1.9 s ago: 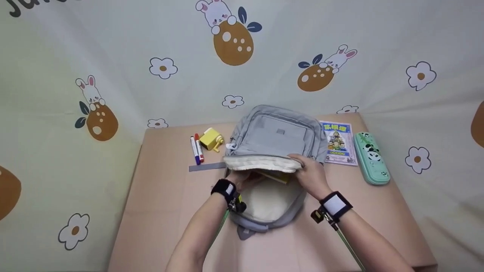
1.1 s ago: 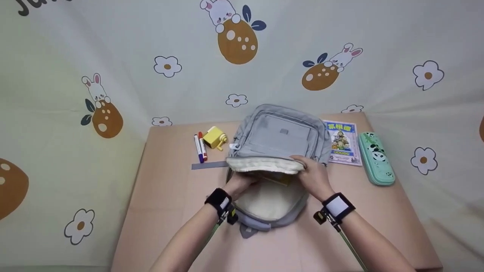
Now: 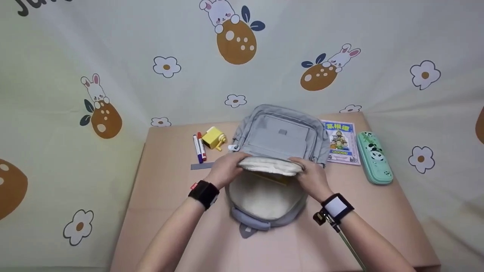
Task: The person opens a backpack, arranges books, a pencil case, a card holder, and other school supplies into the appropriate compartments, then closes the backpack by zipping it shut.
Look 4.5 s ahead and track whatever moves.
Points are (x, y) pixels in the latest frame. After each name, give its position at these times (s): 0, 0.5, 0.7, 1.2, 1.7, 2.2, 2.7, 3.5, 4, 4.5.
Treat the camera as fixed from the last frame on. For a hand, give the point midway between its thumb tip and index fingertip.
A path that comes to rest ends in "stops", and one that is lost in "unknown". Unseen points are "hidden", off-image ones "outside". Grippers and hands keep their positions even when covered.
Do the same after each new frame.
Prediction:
pink illustrated book: (340, 142) (340, 142) (340, 142) (340, 142) (340, 142) (340, 142) (340, 142) (339, 141) (338, 147) (339, 163)
right hand: (289, 166) (289, 166) (287, 166) (286, 169) (322, 160) (326, 164) (323, 165) (330, 163) (328, 170) (331, 187)

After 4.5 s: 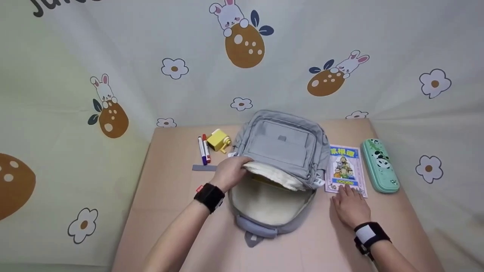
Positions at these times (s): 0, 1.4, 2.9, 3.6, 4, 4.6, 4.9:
pink illustrated book: (345, 170) (344, 171) (357, 195) (310, 206) (283, 189) (274, 177) (274, 174)
left hand: (247, 167) (247, 168) (248, 156) stops
right hand: (336, 194) (355, 191) (376, 207) (329, 212) (298, 199) (281, 182) (283, 180)

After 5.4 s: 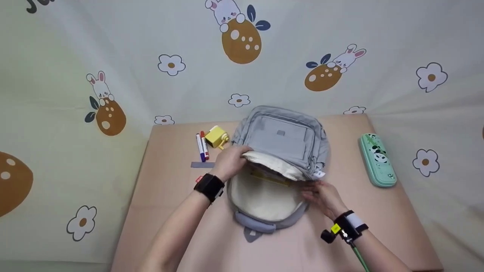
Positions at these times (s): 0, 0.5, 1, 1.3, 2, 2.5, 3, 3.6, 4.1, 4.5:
left hand: (246, 157) (245, 165) (245, 182) (242, 190) (273, 194) (308, 205) (300, 203) (297, 199) stops
right hand: (307, 187) (317, 177) (315, 178) (315, 177) (316, 177) (316, 177) (319, 179) (321, 187) (320, 196) (317, 202)

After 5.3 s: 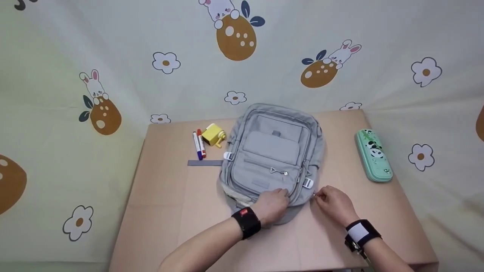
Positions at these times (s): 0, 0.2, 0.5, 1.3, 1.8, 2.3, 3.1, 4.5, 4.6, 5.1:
left hand: (280, 206) (280, 205) (280, 205) (282, 208) (260, 212) (251, 208) (252, 207) (232, 201) (232, 201) (245, 212)
right hand: (314, 200) (312, 203) (309, 207) (295, 214) (296, 215) (294, 217) (267, 219) (250, 215) (247, 214) (246, 212)

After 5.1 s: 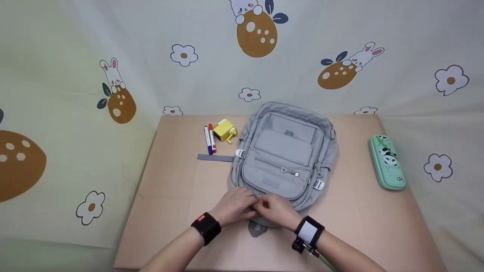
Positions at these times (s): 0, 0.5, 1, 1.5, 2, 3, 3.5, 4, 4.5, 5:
left hand: (254, 210) (246, 208) (243, 204) (238, 198) (237, 200) (233, 197) (229, 187) (228, 186) (228, 186) (229, 180)
right hand: (255, 209) (256, 211) (257, 210) (264, 212) (262, 211) (250, 205) (251, 206) (248, 203) (241, 195) (243, 193)

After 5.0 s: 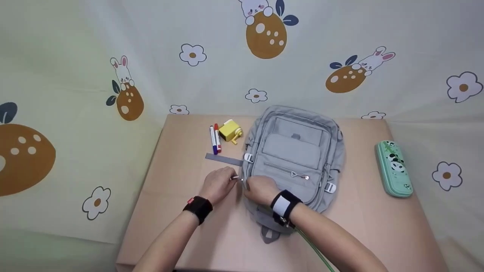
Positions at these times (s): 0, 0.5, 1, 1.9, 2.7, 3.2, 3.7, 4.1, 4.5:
left hand: (233, 180) (235, 172) (238, 171) (240, 165) (242, 163) (244, 169) (253, 184) (248, 184) (246, 176)
right hand: (247, 194) (249, 193) (254, 197) (260, 202) (259, 203) (257, 203) (257, 204) (292, 184) (330, 180)

